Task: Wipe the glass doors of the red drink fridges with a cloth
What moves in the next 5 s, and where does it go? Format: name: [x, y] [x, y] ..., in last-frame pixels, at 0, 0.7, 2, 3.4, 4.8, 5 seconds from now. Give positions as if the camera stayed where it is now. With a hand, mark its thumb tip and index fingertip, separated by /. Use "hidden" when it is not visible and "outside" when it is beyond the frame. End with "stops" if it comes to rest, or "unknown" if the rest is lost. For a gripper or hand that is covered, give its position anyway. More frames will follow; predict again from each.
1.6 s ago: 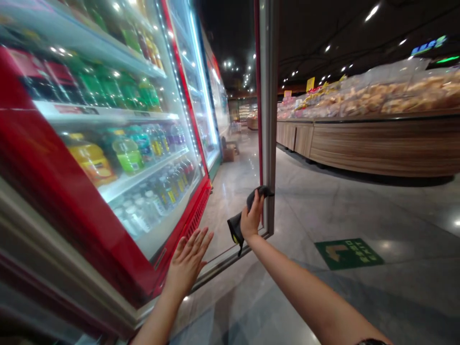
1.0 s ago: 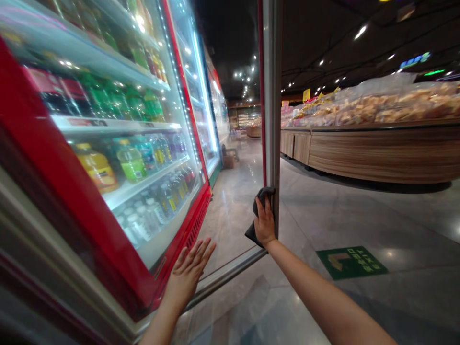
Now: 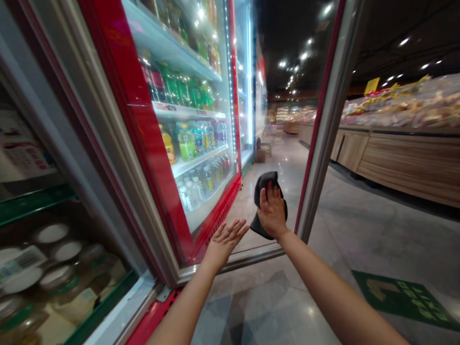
black and yellow cleaning cloth: [268, 204] [262, 219] [245, 224] [205, 231] [280, 202] [290, 189]
left hand: [233, 239]/[247, 228] [227, 249]/[239, 238] [205, 256]/[217, 243] [170, 269]/[161, 246] [225, 240]/[231, 219] [223, 239]/[231, 219]
right hand: [264, 208]/[262, 191] [251, 218]/[236, 215] [235, 224]/[219, 222] [197, 230]/[177, 226] [274, 197]/[273, 182] [292, 183]/[301, 167]

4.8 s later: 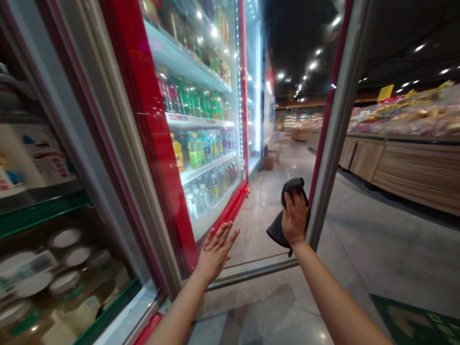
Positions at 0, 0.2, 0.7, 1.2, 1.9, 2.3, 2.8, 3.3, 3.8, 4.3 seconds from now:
black and yellow cleaning cloth: [289, 215] [301, 202] [291, 200] [270, 214] [258, 215] [224, 204] [207, 213] [200, 208] [193, 202] [178, 205]
left hand: [230, 252]/[238, 231] [229, 250]/[237, 231] [232, 253]/[238, 231] [232, 258]/[238, 236] [230, 268]/[230, 245] [228, 266]/[230, 243] [229, 264]/[231, 242] [230, 269]/[231, 245] [231, 268]/[231, 244] unknown
right hand: [283, 209]/[283, 193] [302, 195]/[312, 179] [289, 197]/[294, 179] [268, 209]/[258, 194] [250, 210]/[240, 199] [211, 215]/[189, 220] [189, 236]/[182, 240] unknown

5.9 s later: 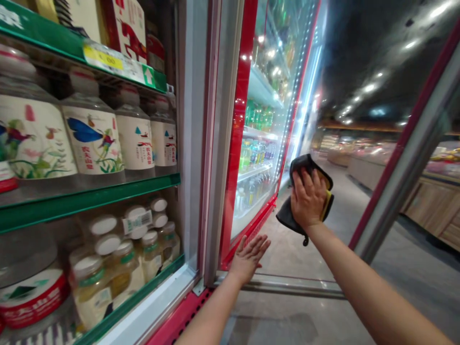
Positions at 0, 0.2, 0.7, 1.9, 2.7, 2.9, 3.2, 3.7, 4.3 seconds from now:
black and yellow cleaning cloth: [305, 195] [292, 203] [299, 192] [388, 190] [381, 207] [388, 179] [384, 195] [361, 185] [316, 169]
left hand: [260, 263]/[268, 244] [262, 261]/[268, 243] [261, 261]/[267, 242] [283, 245]/[293, 215] [284, 243]/[293, 215] [284, 244]/[293, 216] [285, 248]/[294, 218] [285, 249]/[293, 218] [282, 252]/[292, 221]
right hand: [289, 190]/[287, 174] [283, 202]/[270, 194] [289, 190]/[277, 178] [392, 188]/[408, 162] [384, 193]/[388, 171] [387, 173]/[406, 147] [371, 184]/[373, 161] [346, 177]/[330, 163] [300, 167]/[290, 155]

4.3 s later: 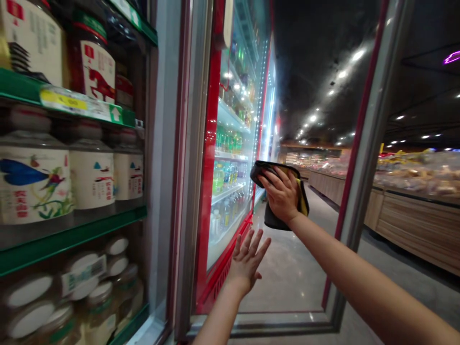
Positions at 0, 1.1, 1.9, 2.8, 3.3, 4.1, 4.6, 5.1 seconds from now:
black and yellow cleaning cloth: [280, 192] [236, 189] [313, 186] [340, 170] [338, 173] [322, 178] [298, 174] [267, 172]
left hand: [263, 276]/[268, 241] [262, 277]/[268, 242] [264, 272]/[268, 238] [263, 264]/[267, 236] [265, 266]/[268, 236] [264, 272]/[267, 238] [262, 276]/[267, 240] [262, 280]/[268, 243]
right hand: [269, 191]/[259, 182] [223, 190]/[207, 185] [304, 177]/[298, 162] [345, 160]/[348, 141] [340, 162]/[341, 144] [308, 169]/[296, 156] [282, 167]/[269, 158] [252, 169]/[237, 161]

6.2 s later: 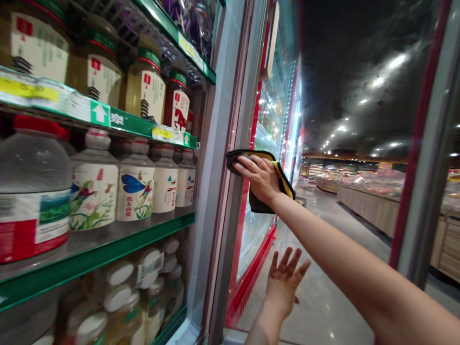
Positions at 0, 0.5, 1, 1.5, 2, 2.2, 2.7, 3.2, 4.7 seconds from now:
black and yellow cleaning cloth: [263, 177] [269, 170] [298, 175] [313, 185] [320, 179] [338, 169] [335, 174] [390, 183] [352, 153]
left hand: [302, 306]/[307, 263] [298, 312]/[307, 264] [297, 304]/[306, 261] [299, 288]/[305, 254] [288, 193]/[289, 173] [292, 186]/[296, 167] [291, 183]/[296, 164] [294, 181]/[301, 160] [291, 189]/[298, 168]
right hand: [246, 177]/[231, 171] [257, 171]/[244, 157] [281, 166]/[273, 148] [302, 171]/[296, 153] [313, 167]/[308, 154] [325, 161]/[325, 144] [338, 162]/[349, 140] [397, 166]/[407, 141] [335, 147]/[328, 135]

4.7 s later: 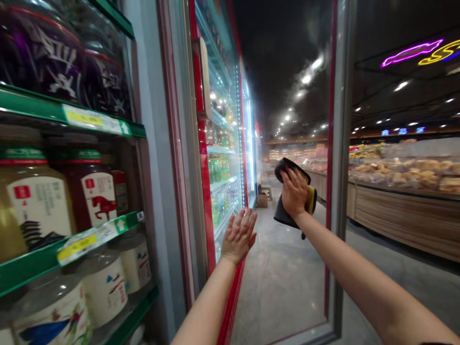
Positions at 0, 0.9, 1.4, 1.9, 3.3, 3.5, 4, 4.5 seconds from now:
black and yellow cleaning cloth: [295, 193] [285, 175] [290, 192] [297, 195] [276, 176] [254, 187] [233, 188] [227, 171]
left hand: [254, 232]/[256, 215] [255, 236]/[256, 218] [255, 236]/[256, 218] [254, 234]/[256, 217] [254, 235]/[256, 218] [254, 236]/[256, 219] [255, 238]/[256, 220] [256, 243]/[258, 223]
right hand: [282, 187]/[276, 176] [280, 145]/[279, 153] [271, 189]/[267, 171] [286, 190]/[278, 181] [263, 179]/[257, 168] [246, 193]/[236, 188] [218, 198]/[212, 200] [207, 190]/[203, 193]

